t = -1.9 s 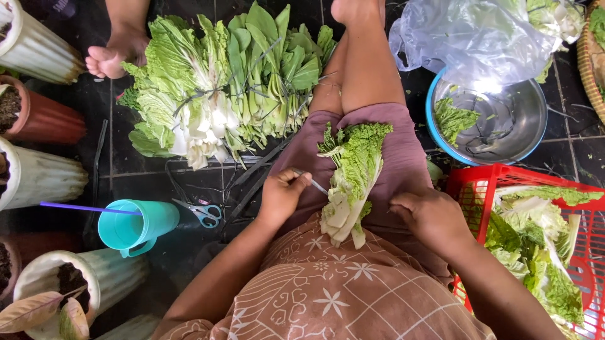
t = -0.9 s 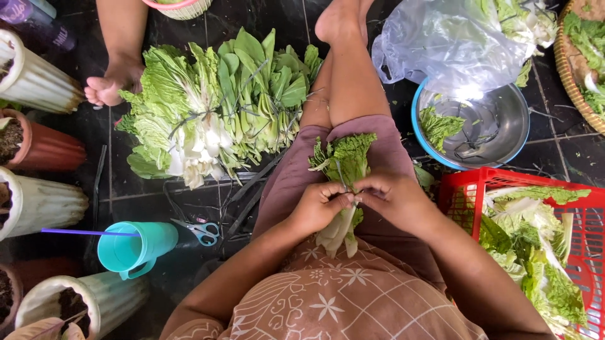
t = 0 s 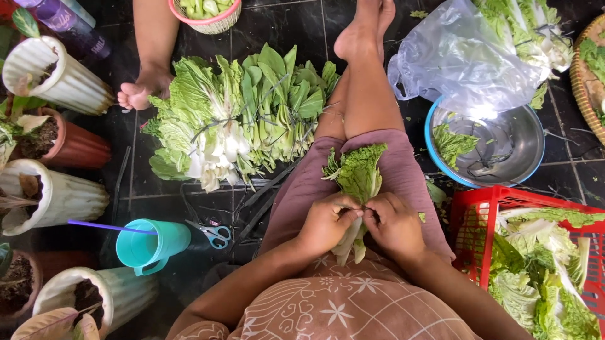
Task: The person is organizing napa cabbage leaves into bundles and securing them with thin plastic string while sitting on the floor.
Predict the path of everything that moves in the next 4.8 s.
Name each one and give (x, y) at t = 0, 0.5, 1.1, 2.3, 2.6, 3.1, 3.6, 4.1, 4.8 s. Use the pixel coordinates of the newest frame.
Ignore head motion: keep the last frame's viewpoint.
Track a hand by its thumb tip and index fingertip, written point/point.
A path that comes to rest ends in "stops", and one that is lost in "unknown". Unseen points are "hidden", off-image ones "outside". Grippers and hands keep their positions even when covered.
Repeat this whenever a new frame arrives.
left hand: (361, 208)/(360, 208) (360, 209)/(361, 207) (357, 213)/(353, 218) (356, 201)/(355, 204) (353, 210)/(353, 194) (352, 211)/(349, 195) (355, 212)/(350, 187) (352, 212)/(349, 186) (369, 222)/(347, 191)
right hand: (369, 210)/(368, 207) (365, 210)/(362, 201) (387, 205)/(387, 203) (359, 217)/(362, 217) (361, 216)/(362, 210) (360, 213)/(362, 212) (357, 210)/(358, 209) (356, 212)/(356, 212) (387, 211)/(381, 204)

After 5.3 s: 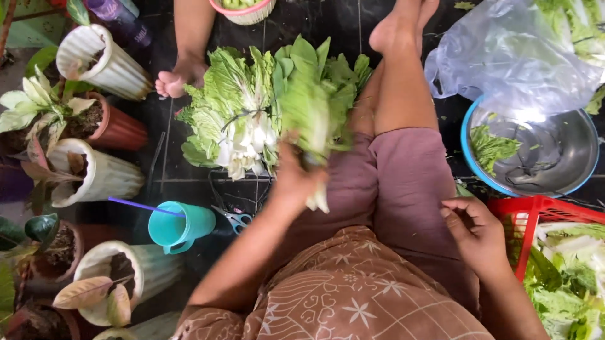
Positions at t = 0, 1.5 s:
napa cabbage leaf bundle: (312, 127) (261, 85)
left hand: (324, 173)/(299, 130) (374, 187)/(371, 165)
right hand: (445, 212)/(443, 202) (462, 202)/(462, 203)

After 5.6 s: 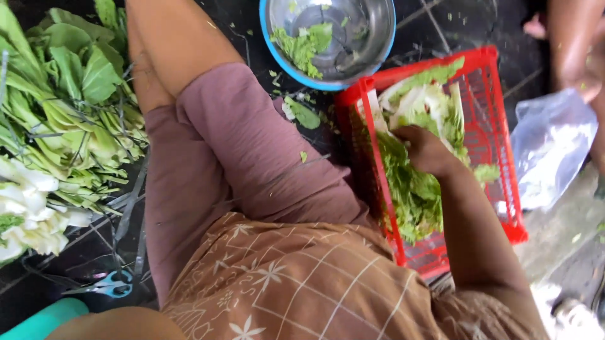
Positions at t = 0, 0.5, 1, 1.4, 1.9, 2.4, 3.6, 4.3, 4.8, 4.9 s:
napa cabbage leaf bundle: (421, 137) (421, 145) (537, 159) (520, 152) (287, 136) (219, 170) (218, 167) (215, 170) (222, 171) (224, 169)
thin plastic string: (288, 172) (288, 172) (288, 172) (288, 172) (288, 172) (288, 172) (288, 172) (288, 172) (254, 164) (248, 165)
right hand: (402, 148)/(394, 135) (402, 170)/(409, 142) (559, 131)/(566, 117) (574, 120)/(575, 98) (283, 162)/(259, 131) (200, 210)/(206, 214) (437, 88)/(436, 90) (206, 234)/(201, 229) (259, 175)/(261, 173) (241, 184)/(242, 181)

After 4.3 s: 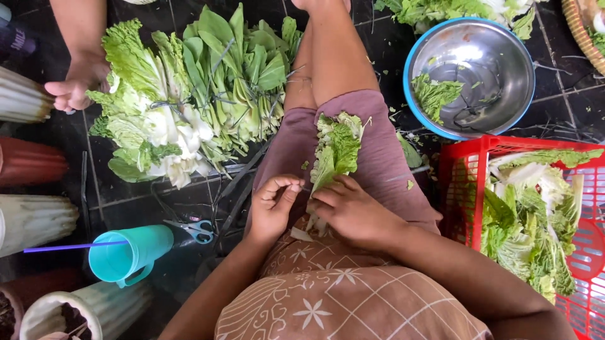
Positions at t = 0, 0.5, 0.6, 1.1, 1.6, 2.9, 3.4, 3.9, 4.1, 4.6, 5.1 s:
thin plastic string: (378, 181) (356, 178) (352, 177) (336, 172) (319, 160) (334, 180) (345, 183) (337, 183) stops
left hand: (296, 183)/(299, 181) (331, 178)/(333, 173) (339, 178)/(340, 166) (336, 175)/(335, 177) (329, 173)/(329, 173) (318, 182)/(322, 187) (341, 187)/(335, 179) (336, 186)/(336, 187) (333, 180)/(332, 183) (331, 191)/(330, 174) (335, 186)/(325, 170)
right hand: (320, 214)/(316, 209) (375, 184)/(375, 183) (363, 185)/(364, 183) (339, 171)/(343, 149) (334, 193)/(339, 193) (359, 180)/(360, 178) (351, 186)/(353, 182) (343, 187)/(339, 183) (341, 187)/(344, 186) stops

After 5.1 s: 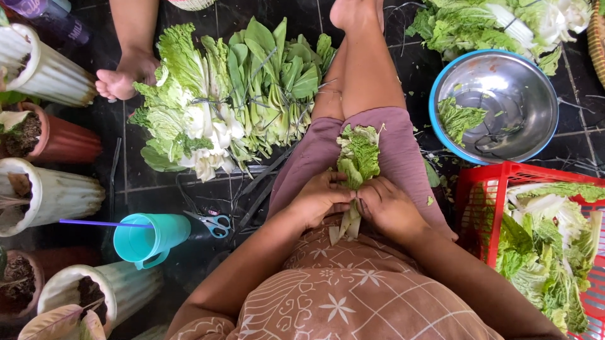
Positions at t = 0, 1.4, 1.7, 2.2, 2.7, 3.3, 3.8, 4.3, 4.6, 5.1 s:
napa cabbage leaf bundle: (354, 179) (338, 152) (207, 67) (212, 96) (212, 96) hidden hidden hidden hidden hidden
loose napa cabbage leaves: hidden hidden hidden hidden hidden hidden hidden outside outside (593, 266)
thin plastic string: (355, 197) hidden hidden (215, 103) (215, 103) hidden hidden hidden hidden hidden
thin plastic string: hidden hidden hidden hidden hidden hidden (373, 184) (409, 215) (436, 204) (436, 204)
left hand: (355, 195)/(345, 180) (341, 178)/(312, 145) (242, 114)/(201, 88) (279, 182)/(274, 168) (243, 233)/(243, 233) (308, 119)/(301, 125) (356, 185)/(361, 186) (326, 207)/(329, 203) (319, 224)/(322, 182) (336, 205)/(339, 168)
right hand: (360, 197)/(362, 196) (400, 193)/(396, 183) (397, 191)/(396, 180) (396, 192)/(393, 181) (393, 193)/(391, 183) (392, 193)/(393, 182) (358, 185)/(357, 173) (425, 226)/(420, 203) (556, 208)/(545, 209) (536, 223)/(561, 221)

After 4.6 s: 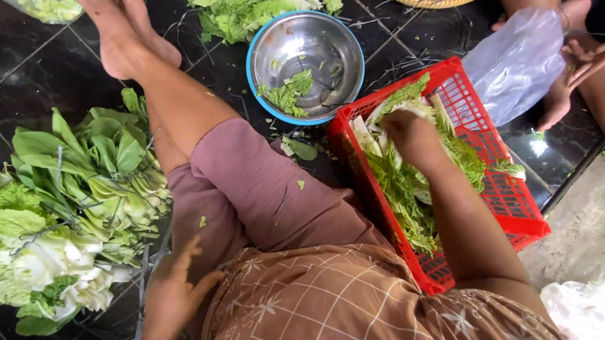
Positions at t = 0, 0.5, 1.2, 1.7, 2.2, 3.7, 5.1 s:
loose napa cabbage leaves: (435, 146) (439, 150) (457, 151) (446, 145) (451, 153) (554, 160) (432, 150)
left hand: (221, 275)/(197, 237) (200, 265)/(194, 220) (189, 243)/(190, 218) (198, 242)/(197, 221) (199, 242)/(198, 222) (206, 238)/(202, 222) (208, 237)/(204, 223)
right hand: (384, 128)/(381, 132) (394, 138)/(410, 123) (499, 94)/(486, 88) (418, 128)/(425, 117) (453, 121)/(445, 118) (502, 123)/(549, 73) (396, 128)/(405, 128)

